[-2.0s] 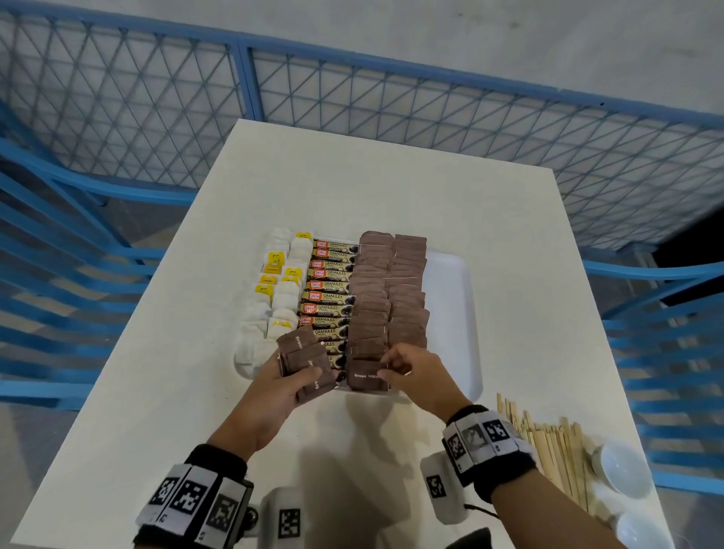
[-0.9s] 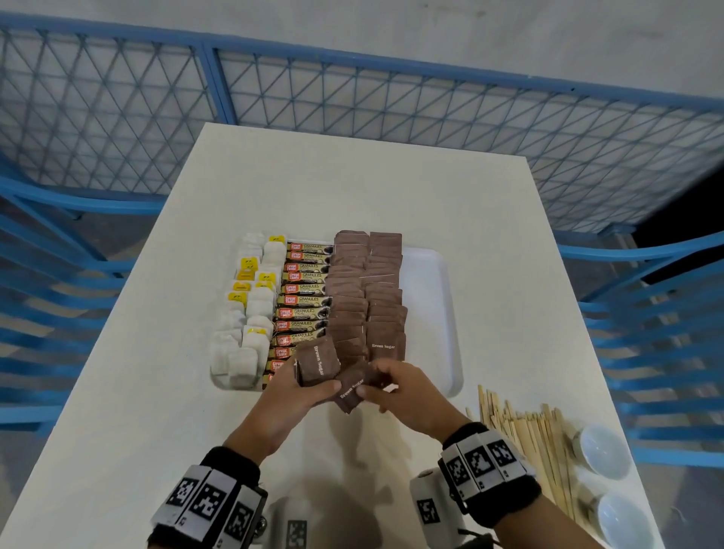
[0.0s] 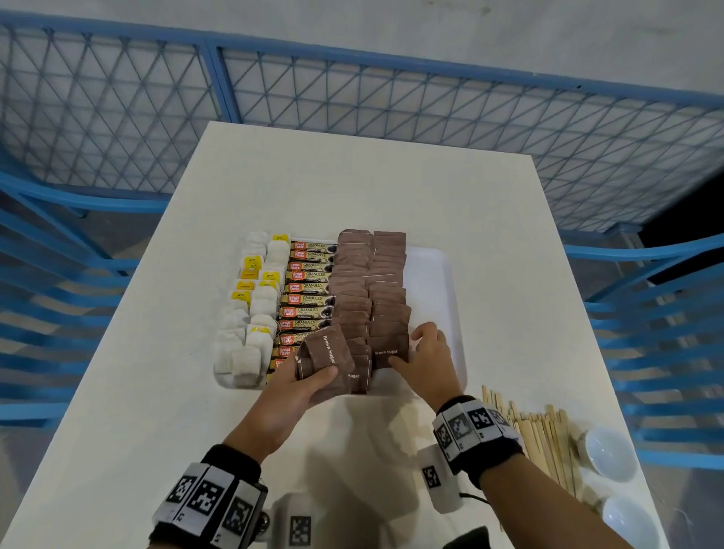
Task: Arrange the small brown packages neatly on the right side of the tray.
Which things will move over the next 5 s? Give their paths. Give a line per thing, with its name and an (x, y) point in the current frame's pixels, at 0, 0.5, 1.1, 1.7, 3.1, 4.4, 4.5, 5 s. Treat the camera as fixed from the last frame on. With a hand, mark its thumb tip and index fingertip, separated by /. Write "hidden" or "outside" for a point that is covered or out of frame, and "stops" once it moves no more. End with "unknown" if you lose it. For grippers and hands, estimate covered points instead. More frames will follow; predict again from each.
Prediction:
stack of brown sugar packets: (327, 361) (324, 365) (322, 372) (333, 376) (333, 359) (342, 374) (344, 373) (346, 391)
brown sugar packet: hidden (350, 355) (396, 365) (384, 362) hidden hidden hidden hidden
left hand: (334, 372)/(342, 350) (348, 379)/(348, 354) (331, 375)/(334, 352) (342, 381)/(339, 357) (357, 369)/(357, 344) (353, 376)/(352, 355) (353, 372)/(351, 354) (347, 379)/(356, 363)
right hand: (392, 355)/(411, 337) (346, 360)/(353, 328) (395, 362)/(394, 354) (369, 348)/(378, 344) (375, 362)/(375, 358) (361, 372)/(359, 361) (359, 383)/(364, 374) (409, 347)/(404, 344)

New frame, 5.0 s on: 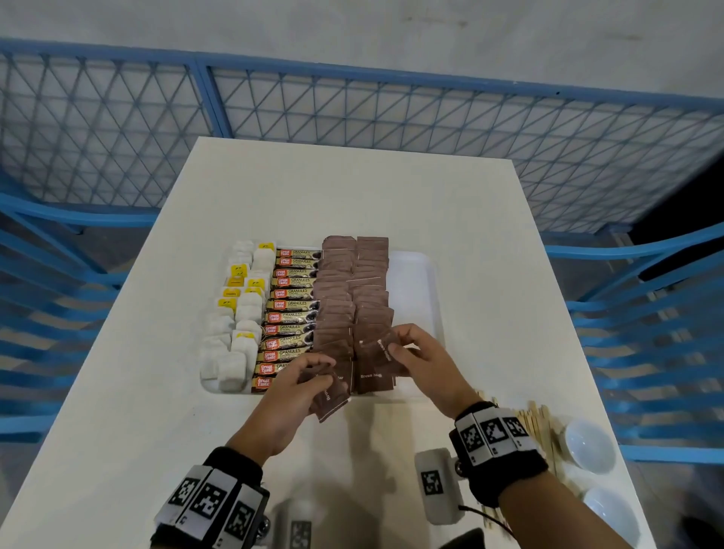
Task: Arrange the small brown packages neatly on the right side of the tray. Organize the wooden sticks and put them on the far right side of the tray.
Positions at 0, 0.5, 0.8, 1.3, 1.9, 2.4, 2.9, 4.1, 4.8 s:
stack of brown sugar packets: (328, 392) (339, 385) (347, 364) (360, 369) (373, 378) stops
brown sugar packet: (377, 353) (378, 381) (373, 382) hidden hidden hidden hidden hidden hidden
bundle of wooden sticks: (532, 439) (532, 439) (532, 439) (532, 439) (532, 439) (512, 466) (515, 459) (504, 456) (497, 449)
left hand: (328, 380)/(336, 364) (333, 376)/(329, 364) (333, 373)/(327, 356) (358, 378)/(362, 372) (354, 387)/(363, 387) (438, 429)/(443, 424) (486, 438)/(475, 418) (495, 432)/(479, 436) (486, 412)/(479, 410)
right hand: (389, 347)/(383, 344) (371, 373)/(368, 364) (374, 343)/(371, 363) (367, 377)/(372, 366) (377, 380)/(377, 365) (486, 439)/(494, 422) (488, 501)/(514, 464) (487, 434)/(503, 422) (487, 429)/(485, 422)

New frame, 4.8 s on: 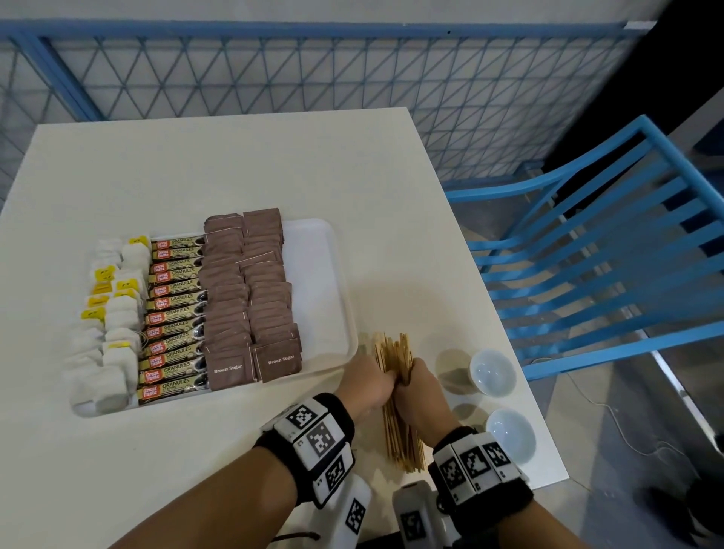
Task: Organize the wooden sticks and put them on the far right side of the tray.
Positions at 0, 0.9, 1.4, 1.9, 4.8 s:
bundle of wooden sticks: (399, 401) (388, 378) (388, 367) (379, 366) hidden
left hand: (394, 367)/(391, 365) (382, 340)/(386, 340) (385, 328)/(406, 332) (381, 314)/(407, 322) (322, 373)/(329, 362)
right hand: (398, 382)/(397, 376) (381, 355)/(384, 350) (377, 355)/(378, 338) (365, 344)/(357, 333) (301, 385)/(289, 375)

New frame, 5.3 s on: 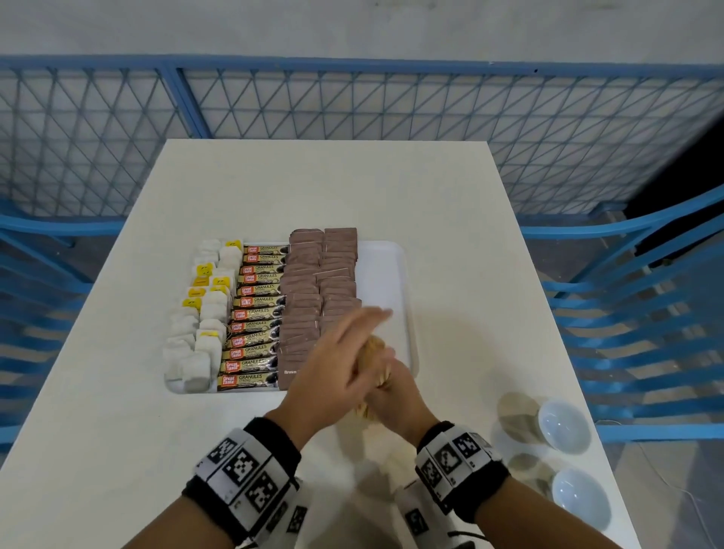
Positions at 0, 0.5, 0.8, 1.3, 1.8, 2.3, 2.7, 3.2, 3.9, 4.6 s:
bundle of wooden sticks: (371, 368) (349, 324) (350, 329) (338, 342) (324, 305) (332, 317) (327, 319) (354, 323) (381, 327) (388, 314)
left hand: (388, 349)/(394, 311) (334, 308)/(360, 306) (320, 301)/(353, 316) (359, 313)/(348, 300) (355, 278)/(336, 263) (362, 298)/(350, 288) (351, 314)/(344, 306) (363, 349)/(351, 311) (395, 281)/(385, 296) (384, 294)/(384, 294)
right hand: (346, 373)/(343, 375) (304, 327)/(311, 320) (313, 332)/(313, 331) (312, 374)/(314, 333) (338, 313)/(312, 315) (336, 332)/(310, 331) (366, 267)/(338, 270) (300, 296)/(284, 272) (382, 306)/(370, 299) (395, 295)/(393, 307)

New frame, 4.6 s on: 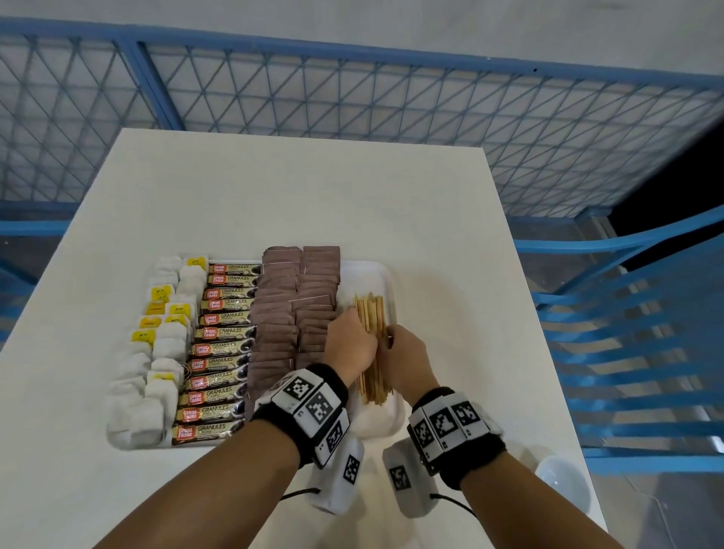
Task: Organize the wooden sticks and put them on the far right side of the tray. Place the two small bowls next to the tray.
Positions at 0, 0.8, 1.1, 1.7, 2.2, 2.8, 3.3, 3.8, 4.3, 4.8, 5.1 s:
bundle of wooden sticks: (372, 348) (370, 350) (323, 246) stops
white tray: (262, 345) (262, 345) (262, 345) (269, 352) (258, 324) (239, 265) (232, 240) stops
left hand: (369, 327)/(369, 326) (351, 334)/(359, 310) (207, 398)/(192, 379) (153, 461)/(128, 426) (140, 419)/(116, 379) (125, 329)/(103, 302) (125, 294)/(110, 275) (123, 316)/(102, 280) (311, 411)/(325, 399) (513, 505)/(540, 475) (558, 514)/(592, 462)
right hand: (381, 330)/(378, 342) (392, 355)/(392, 338) (366, 405)/(387, 358) (357, 445)/(390, 372) (342, 409)/(374, 344) (319, 332)/(348, 278) (311, 305)/(338, 256) (324, 317)/(349, 275) (436, 470)/(454, 431) outside outside/(572, 526)

